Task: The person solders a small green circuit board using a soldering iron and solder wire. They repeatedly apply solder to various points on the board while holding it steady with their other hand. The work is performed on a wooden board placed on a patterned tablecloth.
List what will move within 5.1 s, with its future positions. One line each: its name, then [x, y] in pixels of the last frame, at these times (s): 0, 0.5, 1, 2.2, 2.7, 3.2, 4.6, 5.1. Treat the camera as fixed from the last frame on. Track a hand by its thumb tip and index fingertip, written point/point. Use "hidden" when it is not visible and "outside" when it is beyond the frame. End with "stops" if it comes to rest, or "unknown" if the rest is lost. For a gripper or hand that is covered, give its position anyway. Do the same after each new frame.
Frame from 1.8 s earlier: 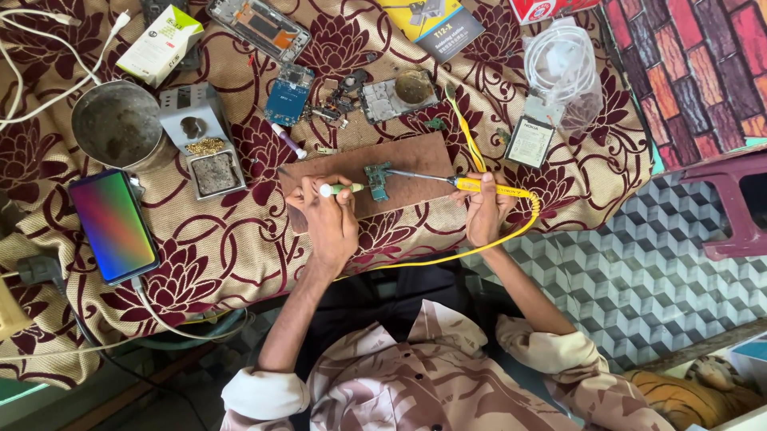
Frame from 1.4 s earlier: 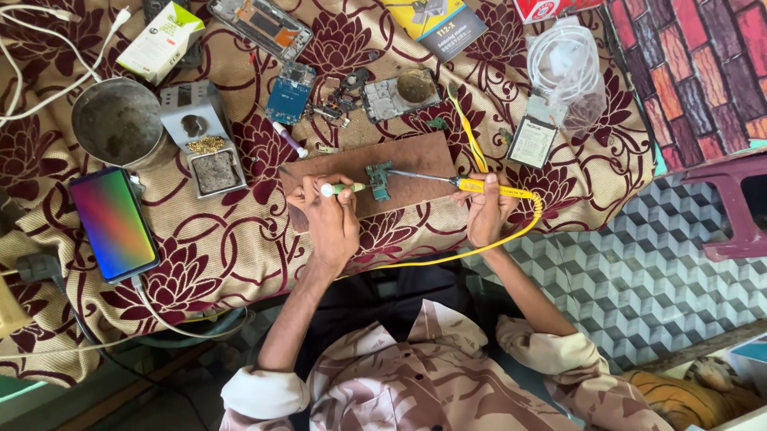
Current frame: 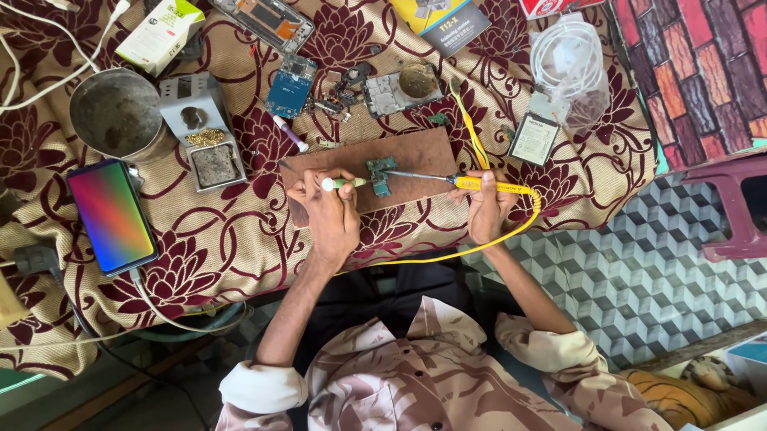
yellow soldering iron: [467, 182] [467, 184] [470, 167] [444, 107] [444, 143] [437, 135] [462, 184] [457, 191]
green screwdriver with white cap: [340, 182] [340, 183] [345, 179] [349, 182] [352, 190] [349, 183] [337, 168] [330, 158]
left hand: [346, 190]/[348, 183] [347, 185]/[349, 184] [350, 181]/[352, 179] [355, 180]/[358, 180] [355, 193]/[362, 188] [353, 183]/[359, 184] [341, 172]/[346, 166] [330, 162]/[336, 157]
right hand: [490, 177]/[471, 176] [487, 174]/[470, 177] [490, 155]/[473, 161] [418, 115]/[429, 116] [414, 137]/[437, 158] [418, 123]/[431, 132] [440, 175]/[444, 179] [441, 177]/[440, 184]

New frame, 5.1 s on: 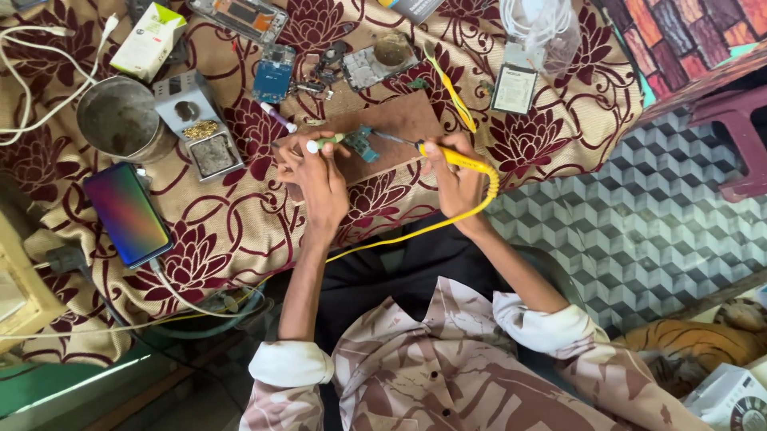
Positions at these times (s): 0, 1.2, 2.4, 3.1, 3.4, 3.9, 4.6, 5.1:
yellow soldering iron: [448, 156] [492, 131] [471, 140] [460, 152] [460, 155] stops
green screwdriver with white cap: [324, 142] [313, 148] [323, 159] [327, 166] [330, 166] [330, 162] [338, 169] [335, 170]
left hand: [324, 146]/[330, 142] [314, 146]/[323, 151] [326, 161]/[326, 153] [330, 169]/[332, 165] [330, 169]/[333, 165] [333, 166]/[337, 163] [340, 170]/[342, 169] [338, 172]/[339, 174]
right hand: [431, 144]/[432, 151] [504, 131]/[493, 120] [491, 129]/[472, 138] [477, 141]/[457, 145] [477, 146]/[460, 150] stops

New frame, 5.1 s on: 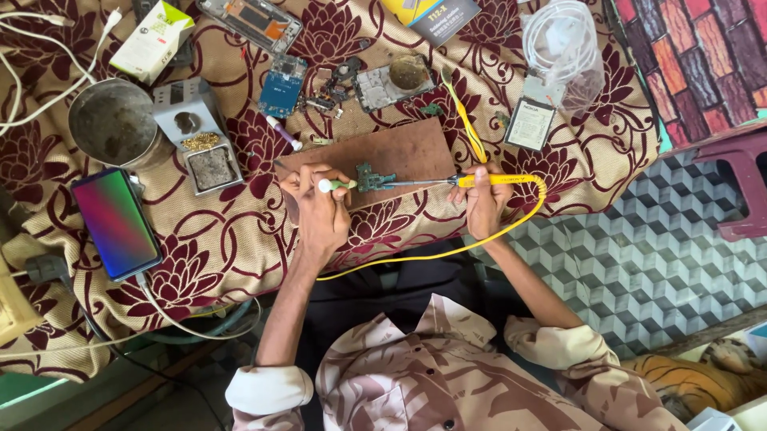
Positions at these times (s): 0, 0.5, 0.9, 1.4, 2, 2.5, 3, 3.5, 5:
yellow soldering iron: [469, 181] [461, 181] [464, 181] [466, 181] [472, 179] [470, 182] [469, 184] [460, 171] [465, 60]
green screwdriver with white cap: [337, 184] [329, 187] [329, 185] [331, 187] [335, 189] [334, 188] [335, 188] [344, 186] [349, 166]
left hand: [340, 187]/[341, 188] [332, 186]/[337, 185] [333, 184]/[336, 183] [334, 186]/[338, 185] [340, 188]/[340, 188] [339, 186]/[339, 187] [340, 188]/[341, 187] [347, 186]/[350, 186] [351, 169]/[356, 165]
right hand: [481, 169]/[467, 175] [473, 171]/[460, 176] [477, 170]/[463, 176] [479, 170]/[464, 176] [490, 169]/[469, 175] [483, 170]/[469, 177] [481, 171]/[471, 182] [445, 160]/[460, 179] [458, 40]/[466, 62]

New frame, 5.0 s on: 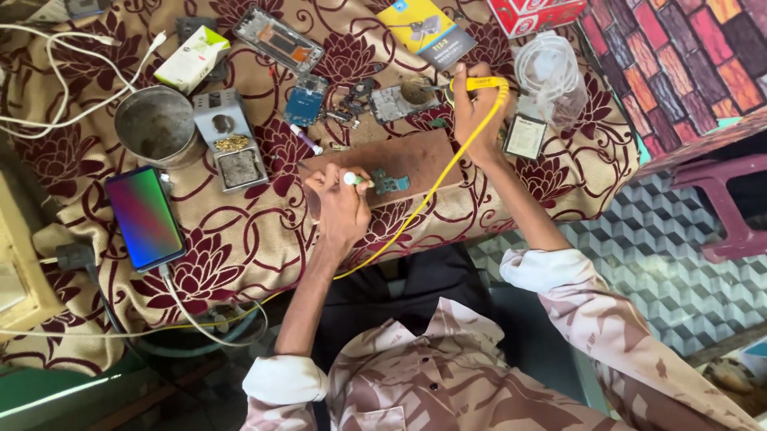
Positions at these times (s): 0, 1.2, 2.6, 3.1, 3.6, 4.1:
yellow soldering iron: [465, 85] [442, 72] [479, 167] [481, 159] [476, 157] [477, 172]
green screwdriver with white cap: [358, 180] [359, 182] [351, 177] [344, 174] [346, 177] [345, 183]
left hand: [360, 182]/[365, 179] [360, 183]/[365, 183] [354, 181]/[357, 175] [349, 172]/[350, 174] [350, 181]/[351, 179] [348, 184]/[350, 183]
right hand: [459, 67]/[465, 86] [430, 55]/[436, 83] [499, 148]/[476, 156] [507, 144]/[487, 151] [497, 144]/[481, 147] [497, 160]/[485, 161]

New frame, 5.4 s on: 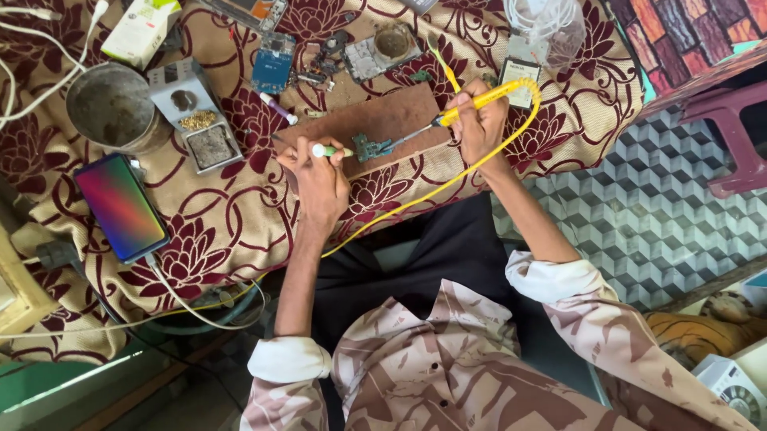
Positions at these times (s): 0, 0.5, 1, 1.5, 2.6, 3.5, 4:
yellow soldering iron: [453, 115] [436, 128] [437, 115] [432, 146] [430, 123] [431, 126] [438, 125]
green screwdriver with white cap: [330, 151] [331, 156] [334, 147] [347, 166] [313, 134] [313, 129] [326, 127]
left hand: [334, 149]/[336, 154] [337, 153]/[337, 153] [341, 151]/[342, 145] [358, 166]/[353, 161] [321, 140]/[307, 113] [318, 137]/[304, 117] [333, 136]/[315, 106]
right hand: [463, 95]/[457, 112] [432, 117]/[441, 126] [416, 108]/[429, 121] [413, 132]/[429, 146] [414, 113]/[430, 129] [410, 118]/[428, 133] [417, 119]/[438, 138]

